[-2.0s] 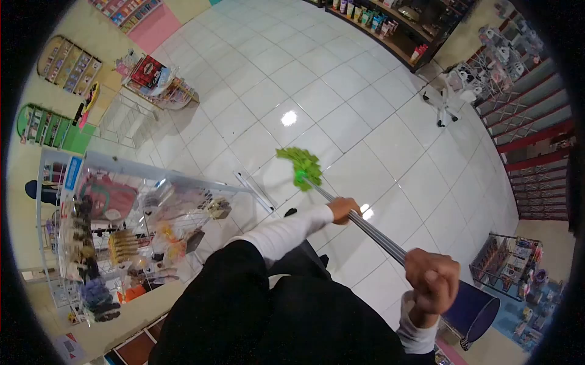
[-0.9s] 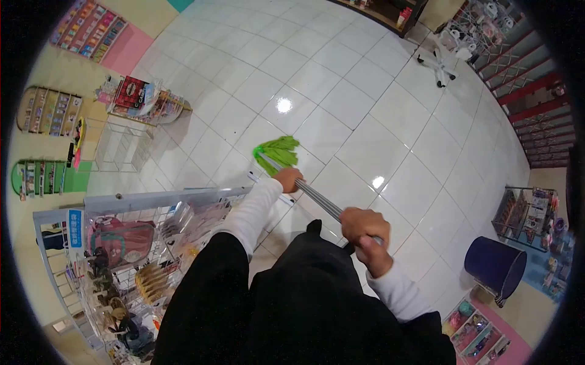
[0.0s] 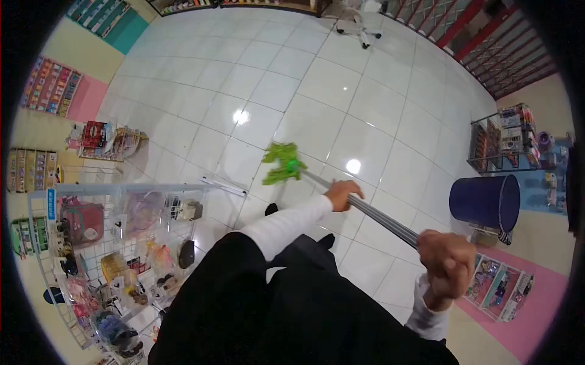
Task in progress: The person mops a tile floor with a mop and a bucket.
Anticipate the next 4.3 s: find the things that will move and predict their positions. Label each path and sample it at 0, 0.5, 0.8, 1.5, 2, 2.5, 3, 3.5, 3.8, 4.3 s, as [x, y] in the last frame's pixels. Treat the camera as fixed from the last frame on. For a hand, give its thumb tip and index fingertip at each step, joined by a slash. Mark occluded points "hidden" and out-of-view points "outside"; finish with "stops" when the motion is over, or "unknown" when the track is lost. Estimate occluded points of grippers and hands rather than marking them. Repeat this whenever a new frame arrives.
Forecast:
green mop with grey handle: [344, 195] [392, 197] [374, 180] [335, 157] [372, 170] [481, 157] [478, 104] [492, 90] [502, 104] [496, 100]
left hand: [346, 205]/[361, 199] [388, 203]/[402, 196] [369, 191]/[381, 184] [338, 174]/[327, 176] [348, 183]/[347, 181] [454, 171]/[452, 169] [460, 119]/[457, 118] [477, 109]/[474, 107] [484, 131]/[482, 127] [484, 116]/[482, 114]
right hand: [451, 264]/[446, 271] [449, 290]/[445, 287] [387, 281]/[399, 277] [439, 202]/[431, 208] [464, 192]/[459, 201] [542, 186]/[537, 193] [517, 131]/[520, 131] [530, 101]/[530, 105] [540, 99]/[541, 106] [521, 110]/[522, 110]

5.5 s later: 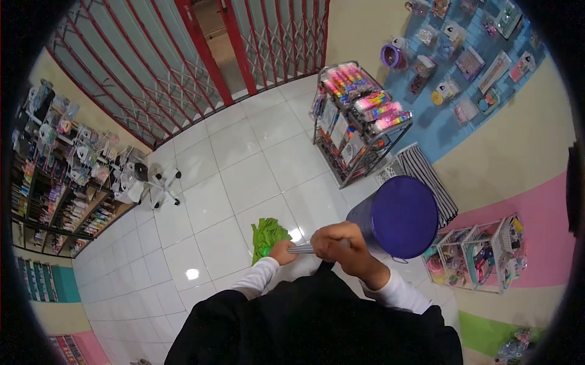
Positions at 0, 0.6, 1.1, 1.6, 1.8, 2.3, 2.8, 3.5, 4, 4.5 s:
green mop with grey handle: [287, 249] [361, 201] [323, 194] [283, 145] [290, 103] [307, 77] [317, 71] [319, 64] [319, 73] [302, 59]
metal tiered rack of colorful pens: [356, 120] [356, 120] [356, 120] [356, 120] [356, 120] [355, 129] [354, 131] [357, 131] [357, 126] [345, 100]
left hand: [298, 251]/[295, 251] [358, 213]/[354, 215] [318, 208]/[314, 209] [295, 142]/[288, 151] [298, 96]/[294, 101] [315, 62]/[314, 66] [327, 59]/[326, 64] [325, 62]/[331, 62] [326, 69]/[327, 72] [307, 53]/[307, 55]
right hand: [324, 237]/[333, 253] [422, 198]/[424, 203] [382, 166]/[389, 177] [377, 104]/[373, 101] [393, 114]/[393, 112] [400, 124]/[400, 129] [404, 126]/[399, 127] [406, 130]/[400, 129] [407, 118]/[400, 116] [401, 85]/[395, 87]

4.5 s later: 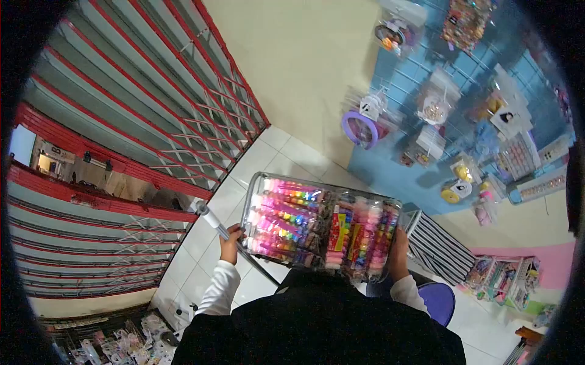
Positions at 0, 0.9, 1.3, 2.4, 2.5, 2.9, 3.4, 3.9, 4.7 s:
green mop with grey handle: [239, 248] [195, 187] [205, 151] [223, 110] [223, 111] [224, 122] [205, 133] [214, 177] [295, 291]
metal tiered rack of colorful pens: [320, 227] [261, 166] [266, 144] [275, 123] [275, 123] [277, 125] [273, 119] stops
left hand: [238, 232]/[239, 225] [186, 168]/[186, 165] [195, 126]/[195, 127] [219, 87]/[220, 86] [219, 89]/[219, 88] [219, 95]/[219, 96] [205, 115]/[204, 116] [228, 163]/[226, 158] [314, 275]/[306, 275]
right hand: [400, 227]/[391, 232] [304, 119]/[299, 125] [306, 110]/[298, 112] [307, 101]/[301, 103] [308, 103]/[301, 105] [309, 106]/[303, 108] [304, 117]/[309, 125] [175, 163]/[171, 141] [321, 353]/[336, 353]

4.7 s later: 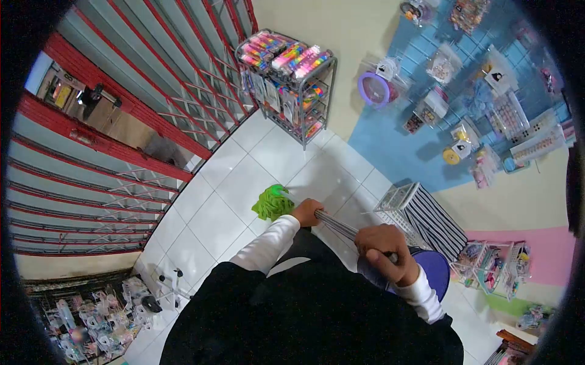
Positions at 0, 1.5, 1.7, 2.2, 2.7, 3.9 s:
green mop with grey handle: [315, 214] [345, 189] [344, 169] [354, 167] [343, 181] [364, 195]
left hand: [324, 215]/[317, 214] [341, 209]/[341, 207] [343, 186]/[341, 185] [360, 183]/[353, 184] [347, 194]/[339, 197] [363, 211]/[356, 211]
right hand: [368, 252]/[379, 257] [362, 229]/[378, 232] [350, 226]/[359, 220] [387, 197]/[398, 202] [365, 219]/[380, 221] [385, 243]/[398, 244]

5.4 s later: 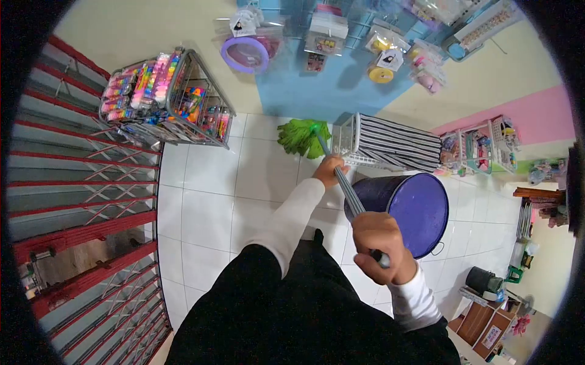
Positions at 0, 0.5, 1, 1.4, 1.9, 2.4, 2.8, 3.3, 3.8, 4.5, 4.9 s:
green mop with grey handle: [335, 168] [291, 240] [335, 200] [362, 143] [306, 212] [244, 247] [234, 234] [246, 216] [238, 226] [219, 236] [223, 233]
white basket rack with striped cloth: [390, 143] [390, 143] [390, 143] [390, 143] [390, 143] [390, 143] [390, 143] [387, 145] [352, 128] [286, 108] [280, 109]
left hand: [349, 168]/[336, 171] [301, 234]/[296, 231] [332, 205]/[330, 197] [361, 145]/[353, 149] [316, 207]/[309, 202] [249, 245]/[243, 244] [245, 222]/[239, 228] [256, 210]/[249, 212] [248, 217]/[242, 216] [229, 228]/[223, 232] [234, 226]/[227, 230]
right hand: [359, 259]/[375, 252] [374, 258]/[375, 253] [435, 229]/[441, 224] [426, 206]/[436, 197] [406, 235]/[408, 226] [319, 168]/[312, 160] [375, 160]/[369, 161] [377, 157]/[378, 157] [338, 141]/[337, 136] [262, 116]/[264, 111] [249, 118]/[247, 119]

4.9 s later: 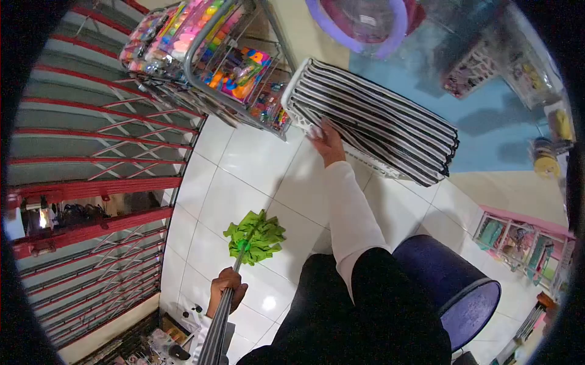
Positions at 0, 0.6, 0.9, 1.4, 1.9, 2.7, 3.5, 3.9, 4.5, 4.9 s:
green mop with grey handle: [228, 292] [275, 286] outside outside [514, 347] [522, 326] outside outside [492, 364] hidden
left hand: [246, 286]/[235, 290] [286, 291]/[280, 290] [334, 333]/[325, 330] [461, 321]/[457, 322] [487, 305]/[482, 308] [496, 283]/[490, 285] [314, 333]/[311, 330] [350, 361]/[346, 362] [486, 296]/[483, 293] [525, 282]/[523, 283]

